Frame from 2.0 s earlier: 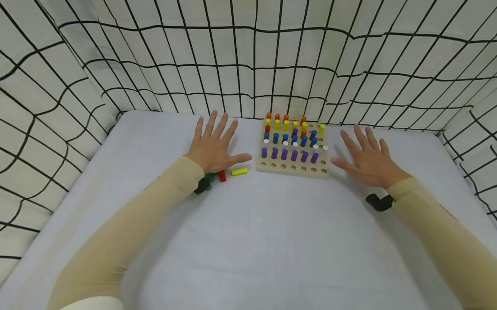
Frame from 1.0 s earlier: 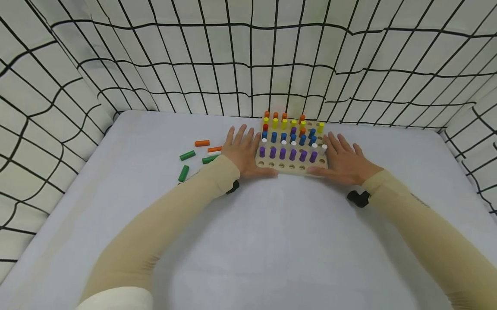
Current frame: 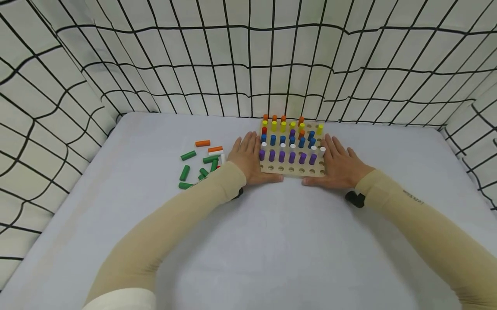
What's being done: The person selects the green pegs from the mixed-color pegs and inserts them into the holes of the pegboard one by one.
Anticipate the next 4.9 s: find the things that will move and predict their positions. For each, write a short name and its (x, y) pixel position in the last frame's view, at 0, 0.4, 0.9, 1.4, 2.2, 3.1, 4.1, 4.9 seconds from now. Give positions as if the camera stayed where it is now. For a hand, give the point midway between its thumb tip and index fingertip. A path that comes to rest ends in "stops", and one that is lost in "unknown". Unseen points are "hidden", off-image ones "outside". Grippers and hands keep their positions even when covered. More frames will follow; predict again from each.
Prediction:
wooden pegboard with colored pegs: (292, 148) (292, 155) (291, 169) (291, 185) (290, 194) stops

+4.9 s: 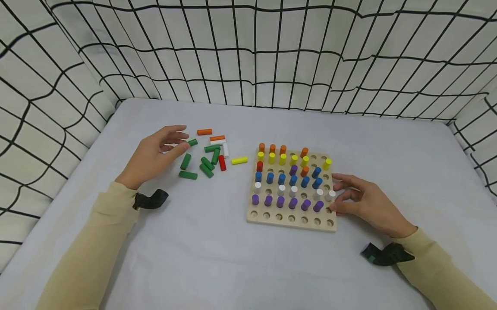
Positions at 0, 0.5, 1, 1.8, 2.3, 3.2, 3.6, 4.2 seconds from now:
green peg: (186, 161) (186, 161) (187, 161) (186, 160) (186, 158) (193, 156) (202, 156) (218, 162)
left hand: (180, 138) (181, 149) (184, 157) (180, 156) (180, 154) (188, 153) (195, 154) (210, 161)

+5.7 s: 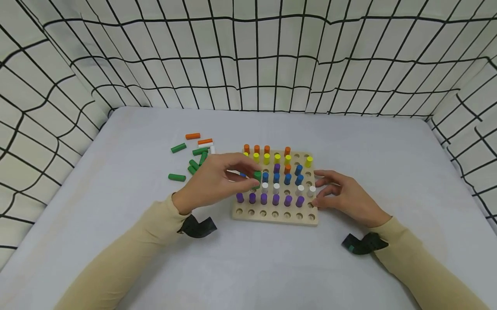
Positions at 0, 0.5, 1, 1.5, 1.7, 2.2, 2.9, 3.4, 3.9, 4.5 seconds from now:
green peg: (257, 178) (280, 187) (300, 198) (309, 205) (313, 209) (315, 217) (316, 215) stops
left hand: (248, 178) (271, 188) (291, 198) (300, 204) (303, 208) (306, 219) (307, 217) (308, 216) (307, 212) (306, 213)

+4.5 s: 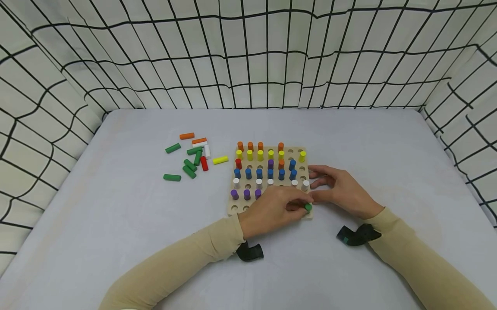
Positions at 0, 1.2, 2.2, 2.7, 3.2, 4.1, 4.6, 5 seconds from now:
green peg: (172, 177) (172, 177) (172, 177) (172, 177) (172, 177) (169, 175) (173, 167) (173, 163)
left hand: (299, 207) (252, 182) (196, 154) (177, 157) (174, 169) (169, 173) (168, 167) (168, 163)

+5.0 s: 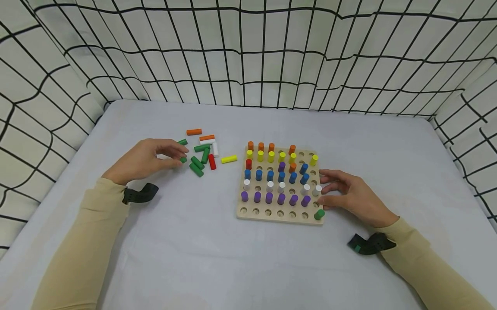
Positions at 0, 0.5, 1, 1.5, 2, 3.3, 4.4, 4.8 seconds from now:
green peg: (182, 160) (186, 153) (209, 157) (227, 167) (243, 174) (281, 192) (299, 204) (302, 208)
left hand: (175, 160) (179, 155) (201, 159) (218, 169) (235, 176) (272, 195) (292, 205) (295, 209)

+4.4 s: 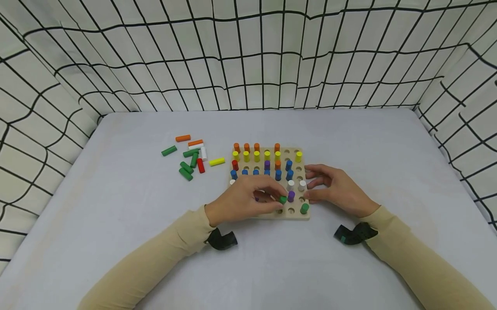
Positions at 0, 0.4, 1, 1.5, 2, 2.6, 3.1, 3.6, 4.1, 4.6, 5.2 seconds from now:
green peg: (283, 200) (286, 204) (293, 206) stops
left hand: (274, 201) (278, 205) (285, 209) (285, 208) (286, 209) (282, 209) (267, 199) (234, 175) (197, 144) (167, 127) (153, 129)

